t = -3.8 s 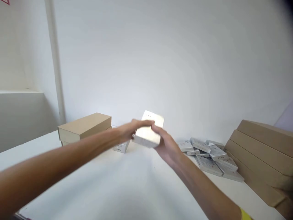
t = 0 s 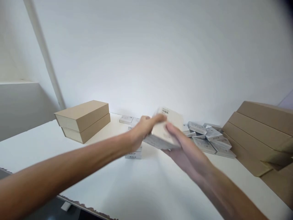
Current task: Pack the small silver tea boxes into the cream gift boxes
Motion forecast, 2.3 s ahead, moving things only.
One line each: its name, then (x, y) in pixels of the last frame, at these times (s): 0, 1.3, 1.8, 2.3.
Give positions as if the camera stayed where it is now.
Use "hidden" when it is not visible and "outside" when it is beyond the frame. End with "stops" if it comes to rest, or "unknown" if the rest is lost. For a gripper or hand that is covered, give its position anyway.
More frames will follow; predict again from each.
stack of silver tea boxes: (164, 130) (140, 124) (139, 124) (137, 124)

